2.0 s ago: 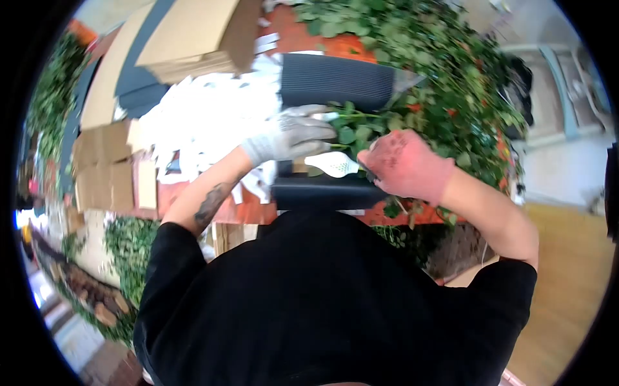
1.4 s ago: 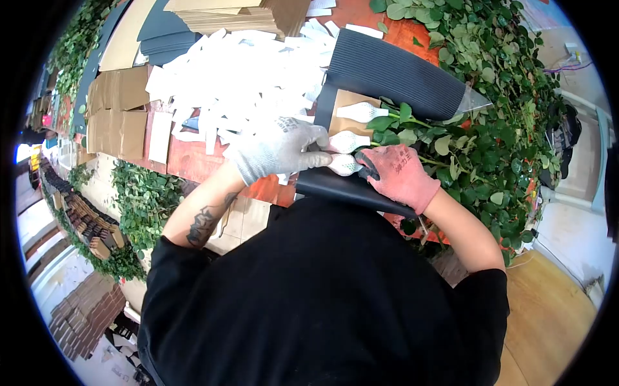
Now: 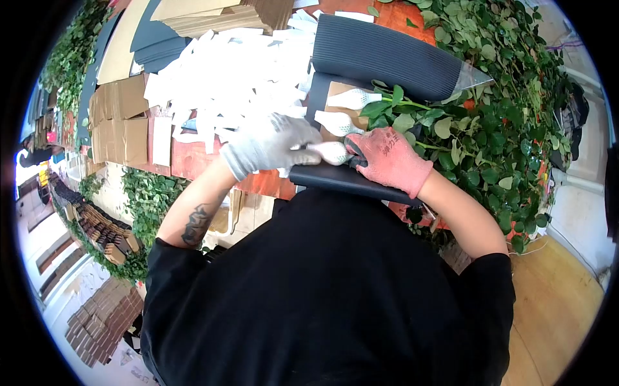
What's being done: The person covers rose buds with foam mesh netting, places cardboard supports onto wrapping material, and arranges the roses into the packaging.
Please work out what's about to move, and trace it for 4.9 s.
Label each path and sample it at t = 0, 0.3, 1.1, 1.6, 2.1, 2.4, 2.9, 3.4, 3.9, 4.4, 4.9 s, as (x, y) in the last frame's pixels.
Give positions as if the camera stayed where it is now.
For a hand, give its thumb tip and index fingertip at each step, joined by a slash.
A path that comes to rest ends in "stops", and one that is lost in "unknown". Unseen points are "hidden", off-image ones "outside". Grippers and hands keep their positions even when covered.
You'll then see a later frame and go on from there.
rose with netted bud and leafy stem: (344, 124) (344, 124) (343, 131) (345, 134) (338, 132) (354, 118) (373, 177) (402, 207) (466, 331) (472, 272) hidden
left hand: (317, 154)/(313, 136) (307, 157)/(302, 149) (325, 191)/(328, 163) (315, 141)/(317, 131) (308, 137)/(305, 130) (323, 132)/(321, 128) (354, 174)/(345, 168) (352, 175)/(339, 167) (429, 290)/(428, 280) (382, 266)/(407, 252) (326, 186)/(323, 175)
right hand: (359, 165)/(350, 136) (363, 165)/(355, 136) (362, 144)/(357, 120) (371, 146)/(361, 130) (377, 148)/(368, 121) (385, 150)/(383, 118) (419, 142)/(428, 104) unknown

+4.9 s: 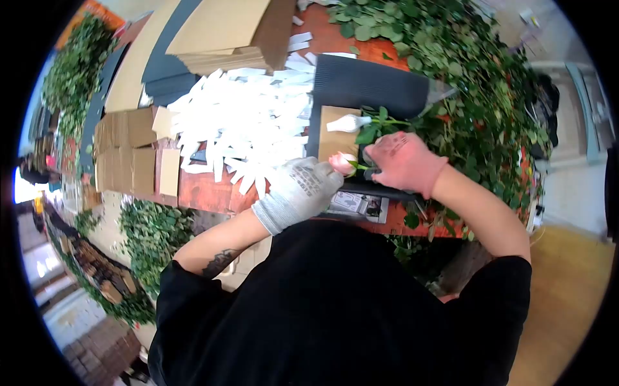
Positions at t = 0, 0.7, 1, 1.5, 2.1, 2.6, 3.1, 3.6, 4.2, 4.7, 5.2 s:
pink rose with leafy stem: (348, 164) (349, 165) (338, 164) (337, 166) (349, 171) (359, 171) (361, 172) (348, 171) (342, 170) stops
pink rose with leafy stem: (358, 123) (358, 123) (358, 123) (357, 125) (355, 116) (359, 125) hidden (343, 153) (343, 155) stops
white foam mesh sleeve: (347, 124) (347, 124) (347, 124) (347, 126) (346, 118) (349, 126) (340, 139) (331, 152) (334, 153) hidden hidden
left hand: (332, 193)/(329, 183) (325, 191)/(325, 187) (312, 147)/(315, 146) (327, 133)/(315, 133) (335, 165)/(328, 157) (342, 193)/(341, 173) (345, 190)/(336, 177) (341, 191)/(328, 181) (319, 163)/(316, 152) (282, 142)/(290, 124) (341, 166)/(341, 156)
right hand: (375, 176)/(377, 157) (364, 170)/(361, 149) (356, 170)/(347, 145) (354, 172)/(346, 145) (352, 178)/(352, 162) (375, 127)/(367, 119) unknown

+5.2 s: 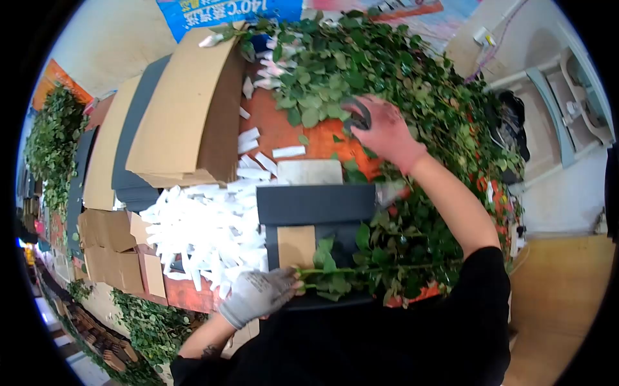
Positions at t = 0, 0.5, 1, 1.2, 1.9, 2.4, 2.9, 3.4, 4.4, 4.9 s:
bunch of netted roses: (324, 77) (322, 61) (334, 64) (335, 91) (334, 127) stops
pink rose with leafy stem: hidden hidden hidden hidden (306, 101) hidden (308, 261) (298, 263) stops
white foam mesh sleeve: hidden hidden hidden hidden (295, 102) hidden (300, 257) (290, 265) (293, 257) (284, 258)
left hand: (296, 292)/(297, 278) (292, 290)/(296, 277) (293, 291)/(297, 278) (293, 291)/(295, 278) (294, 294)/(295, 279) (302, 316)/(296, 281) (298, 309)/(293, 284) (289, 283)/(287, 267) (280, 266)/(274, 260) (261, 265)/(256, 261)
right hand: (348, 131)/(344, 109) (315, 87)/(307, 68) (347, 75)/(338, 59) (351, 121)/(340, 102) (323, 107)/(319, 105) unknown

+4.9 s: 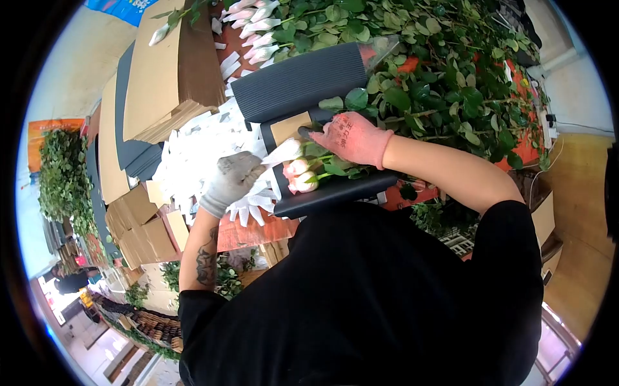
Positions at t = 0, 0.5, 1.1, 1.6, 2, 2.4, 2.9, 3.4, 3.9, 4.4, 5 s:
pink rose with leafy stem: hidden hidden hidden (283, 20) hidden outside (302, 125) (297, 129) (295, 126) (300, 126) (294, 127)
white foam mesh sleeve: hidden hidden hidden (266, 24) hidden outside (289, 132) (282, 133) (258, 140) hidden hidden
left hand: (258, 167)/(254, 165) (308, 206)/(301, 178) (309, 185)/(291, 149) (310, 179)/(294, 150) (312, 180)/(295, 148) (308, 185)/(296, 166) (305, 186)/(294, 168) (277, 139)/(272, 137) (240, 153)/(239, 154) (302, 154)/(293, 128) (304, 169)/(302, 151)
right hand: (337, 140)/(314, 132) (333, 137)/(309, 130) (309, 84)/(286, 71) (299, 8)/(297, 8) unknown

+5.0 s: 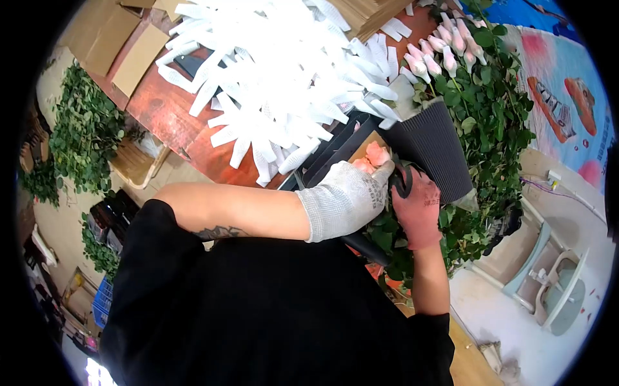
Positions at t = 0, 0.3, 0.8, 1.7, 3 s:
pink rose with leafy stem: hidden hidden hidden (555, 333) (391, 148)
left hand: (359, 201)/(368, 183) (361, 198)/(370, 178) (366, 216)/(386, 181) (377, 216)/(397, 194) (358, 218)/(376, 187)
right hand: (395, 189)/(404, 170) (389, 186)/(398, 167) (472, 102)/(471, 92) unknown

